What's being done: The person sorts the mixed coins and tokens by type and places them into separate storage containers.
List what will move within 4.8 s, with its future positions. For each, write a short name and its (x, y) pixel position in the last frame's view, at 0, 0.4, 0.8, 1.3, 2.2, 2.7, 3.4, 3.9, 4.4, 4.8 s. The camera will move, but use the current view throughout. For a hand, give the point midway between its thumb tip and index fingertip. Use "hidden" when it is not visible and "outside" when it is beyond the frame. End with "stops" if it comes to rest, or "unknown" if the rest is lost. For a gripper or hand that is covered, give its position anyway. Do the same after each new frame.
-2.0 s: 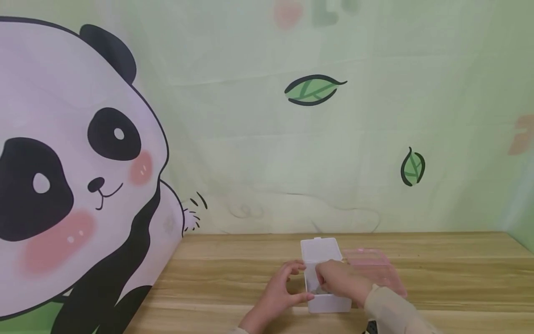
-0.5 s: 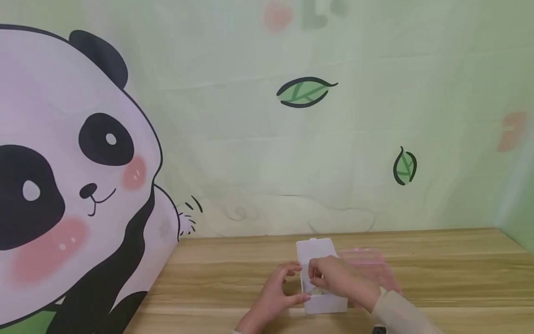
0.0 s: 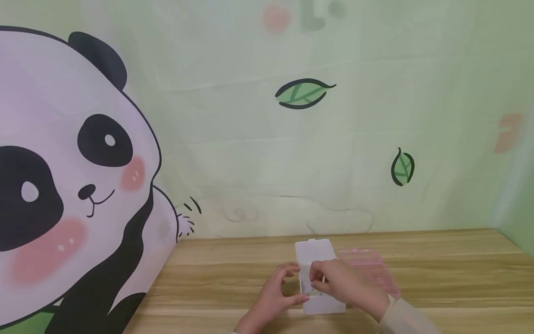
right hand: (306, 275) (306, 283) (304, 292) (304, 306) (306, 325) (308, 327) (308, 326) (310, 328) (308, 326) (306, 323)

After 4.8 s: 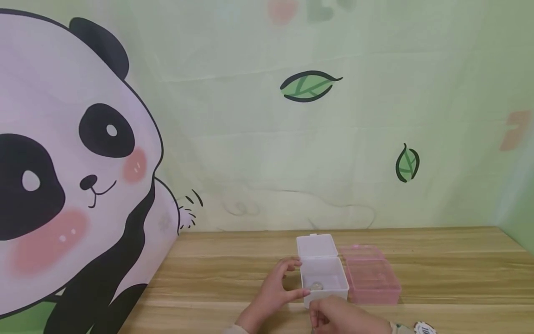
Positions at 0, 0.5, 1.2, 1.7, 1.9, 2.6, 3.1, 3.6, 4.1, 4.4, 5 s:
silver coin: (316, 329) (317, 325) (318, 303) (316, 285) (315, 281) (309, 282) hidden hidden hidden hidden hidden
right hand: (307, 317) (308, 308) (310, 289) (313, 275) (309, 270) (304, 271) (307, 275) (309, 274) (307, 274) (307, 273) (309, 270)

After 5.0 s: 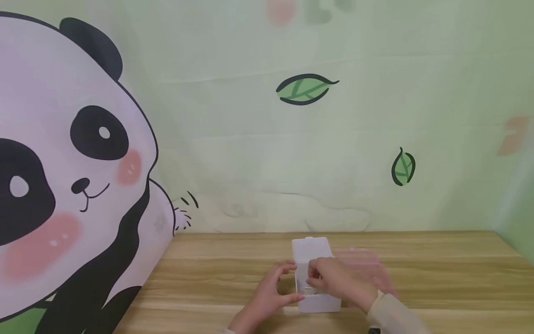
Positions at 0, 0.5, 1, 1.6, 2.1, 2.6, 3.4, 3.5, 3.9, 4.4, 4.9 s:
left hand: (295, 271) (294, 271) (306, 281) (334, 305) (343, 316) (352, 320) (361, 322) stops
right hand: (303, 273) (312, 267) (327, 266) (344, 264) (361, 266) (368, 269) stops

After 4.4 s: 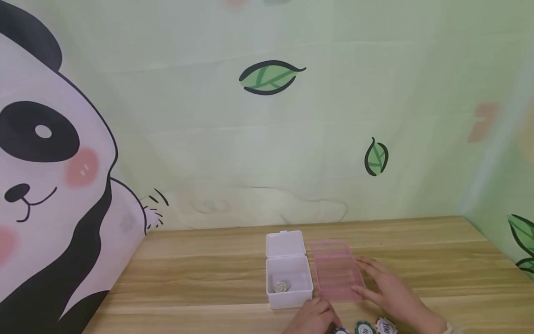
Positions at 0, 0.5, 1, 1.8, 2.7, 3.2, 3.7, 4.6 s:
blue 10 poker chip: (340, 331) (342, 329) (345, 315) (333, 281) (330, 273) (325, 280) stops
left hand: (331, 318) (331, 315) (334, 303) (321, 272) (321, 264) (322, 264) (329, 277) (348, 326)

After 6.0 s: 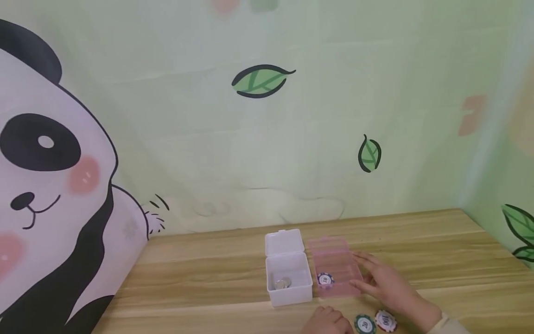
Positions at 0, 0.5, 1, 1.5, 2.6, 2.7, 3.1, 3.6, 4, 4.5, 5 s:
white 500 poker chip: hidden (346, 331) (340, 316) (332, 286) (331, 270) (332, 270) (333, 270) (332, 277) stops
left hand: (343, 325) (337, 317) (333, 303) (324, 278) (322, 263) (323, 263) (324, 262) (321, 265) (322, 262) (326, 263) (331, 269)

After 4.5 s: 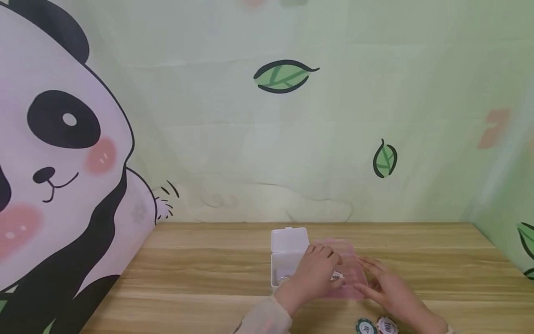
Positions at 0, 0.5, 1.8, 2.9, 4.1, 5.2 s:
left hand: (332, 263) (338, 270) (364, 327) outside (365, 330) (347, 311)

